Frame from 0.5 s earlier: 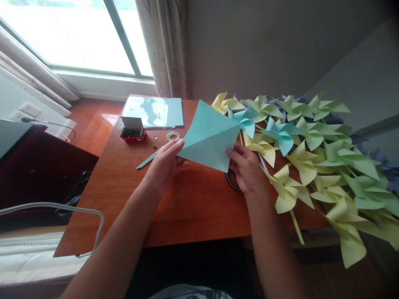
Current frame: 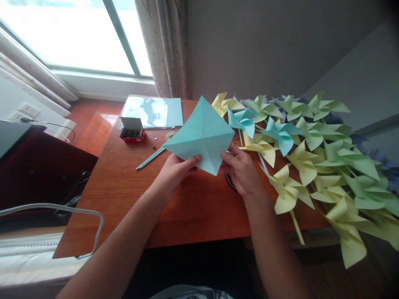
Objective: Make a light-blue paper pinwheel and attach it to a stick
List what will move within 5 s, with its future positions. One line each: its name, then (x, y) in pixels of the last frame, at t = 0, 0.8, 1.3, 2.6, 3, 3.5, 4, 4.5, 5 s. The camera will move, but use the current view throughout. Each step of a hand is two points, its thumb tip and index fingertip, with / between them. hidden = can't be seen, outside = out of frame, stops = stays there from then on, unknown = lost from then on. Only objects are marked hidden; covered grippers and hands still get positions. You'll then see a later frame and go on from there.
light-blue paper square: (203, 137) (207, 165) (214, 156) (219, 169) (221, 172) (191, 137) (186, 133) stops
black-and-white scissors: (230, 176) (230, 176) (230, 176) hidden hidden (229, 161) (232, 157) (248, 174) (236, 191)
left hand: (203, 155)/(200, 150) (208, 166)/(208, 163) (208, 166)/(208, 160) (213, 179)/(215, 170) (214, 185)/(217, 176) (196, 150)/(194, 151) (197, 153)/(196, 151) (197, 153)/(197, 153) (196, 153)/(196, 154)
right hand: (221, 151)/(221, 146) (245, 179)/(222, 147) (239, 149)/(232, 146) (238, 146)/(234, 147) (239, 145)/(233, 143) (236, 168)/(236, 161) (233, 171)/(238, 172) (236, 190)/(232, 190) (236, 215)/(230, 211)

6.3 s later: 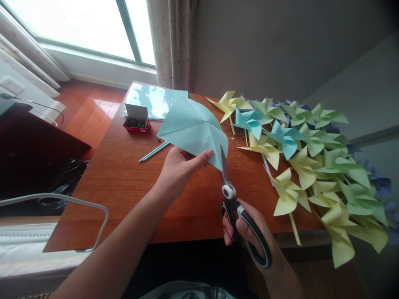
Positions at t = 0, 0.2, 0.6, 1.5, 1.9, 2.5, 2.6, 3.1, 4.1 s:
light-blue paper square: (198, 127) (199, 127) (199, 128) (198, 128) (198, 128) (198, 127) (198, 127) (198, 127) (209, 136)
left hand: (217, 152)/(210, 154) (217, 153)/(211, 156) (218, 154)/(211, 155) (217, 155)/(211, 157) (217, 155)/(210, 156) (217, 155)/(210, 156) (218, 155)/(210, 157) (217, 154)/(209, 155) (221, 158)/(213, 163)
right hand: (236, 223)/(227, 220) (236, 221)/(227, 219) (235, 220)/(227, 219) (232, 217)/(225, 217) (231, 217)/(225, 217) (230, 219)/(226, 218) (229, 219)/(226, 218) (227, 218)/(228, 218) (235, 212)/(228, 216)

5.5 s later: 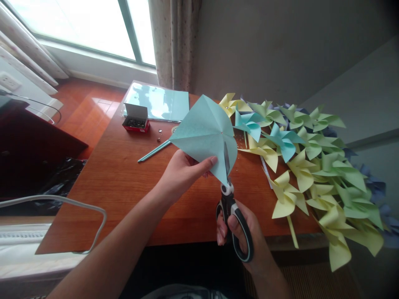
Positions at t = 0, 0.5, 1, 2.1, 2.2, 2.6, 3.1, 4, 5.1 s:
light-blue paper square: (210, 134) (210, 134) (210, 134) (210, 135) (211, 135) (212, 136) (213, 137) (213, 138) (219, 172)
black-and-white scissors: (228, 195) (228, 193) (229, 193) (228, 193) (229, 193) (228, 194) (230, 192) (229, 192) (270, 164)
left hand: (220, 161)/(212, 164) (222, 162)/(212, 165) (222, 162)/(212, 166) (222, 162)/(212, 166) (223, 163)/(212, 166) (222, 162)/(213, 166) (223, 164)/(215, 168) (223, 164)/(216, 168) (215, 177)/(218, 171)
right hand: (228, 215)/(222, 218) (229, 211)/(223, 215) (229, 212)/(224, 216) (228, 210)/(225, 215) (228, 210)/(225, 215) (227, 211)/(224, 215) (229, 208)/(223, 213) (225, 209)/(222, 212) (250, 178)/(254, 176)

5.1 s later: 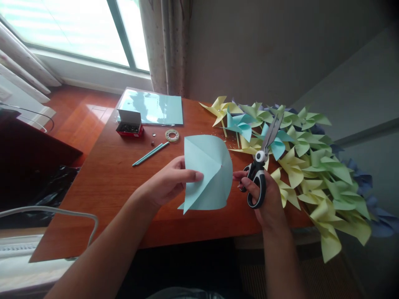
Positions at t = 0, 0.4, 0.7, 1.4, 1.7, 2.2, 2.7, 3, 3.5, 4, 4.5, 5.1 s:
light-blue paper square: (209, 172) (213, 167) (224, 150) (209, 137) (201, 133) (203, 136) stops
black-and-white scissors: (259, 162) (259, 164) (269, 160) (247, 184) (237, 206) (227, 201) (225, 197) stops
left hand: (205, 177)/(209, 171) (202, 157)/(207, 164) (200, 151)/(214, 155) (208, 158)/(203, 159) (202, 153)/(201, 156) (205, 155)/(202, 160) (208, 158)/(203, 162) stops
right hand: (241, 177)/(245, 174) (238, 178)/(244, 175) (241, 168)/(249, 170) (239, 202)/(239, 202) (237, 229)/(234, 224) (227, 223)/(225, 219) (226, 217)/(222, 213) (226, 215)/(223, 213) (225, 215)/(223, 213) (223, 214)/(222, 213) (222, 213)/(223, 215) (221, 216)/(223, 216)

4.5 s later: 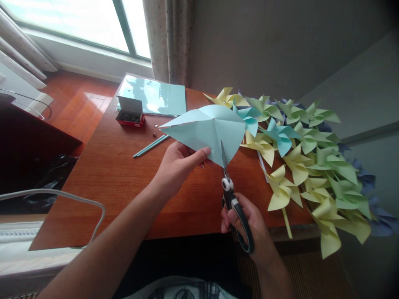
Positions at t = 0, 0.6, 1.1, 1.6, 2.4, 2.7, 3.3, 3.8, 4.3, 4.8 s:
light-blue paper square: (211, 128) (211, 129) (215, 133) (218, 136) (220, 136) (220, 136) (220, 133) (220, 132) (222, 132) (220, 137)
left hand: (214, 150)/(210, 156) (214, 150)/(209, 156) (216, 152)/(209, 156) (222, 159)/(216, 161) (222, 163)/(219, 161) (222, 160)/(218, 162) (222, 160)/(217, 160) (222, 160)/(217, 160) (223, 160)/(218, 160) (225, 163)/(220, 163)

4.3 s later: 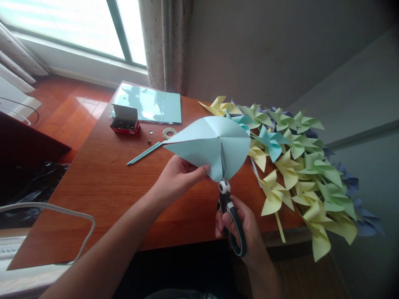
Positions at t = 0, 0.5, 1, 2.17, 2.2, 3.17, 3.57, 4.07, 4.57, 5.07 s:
light-blue paper square: (216, 141) (214, 145) (215, 146) (215, 143) (212, 142) (216, 170) (223, 151) (206, 146) (195, 135) (203, 140)
black-and-white scissors: (225, 193) (226, 191) (225, 192) (223, 193) (222, 194) (269, 179) (265, 172) (245, 176) (231, 206) (226, 200)
right hand: (221, 213)/(222, 213) (222, 210)/(222, 212) (220, 210)/(222, 211) (218, 216)/(219, 212) (218, 217)/(219, 213) (246, 191)/(250, 187) (238, 176)/(247, 177) (228, 186)/(235, 186) (233, 228)/(227, 223) (229, 221)/(223, 218)

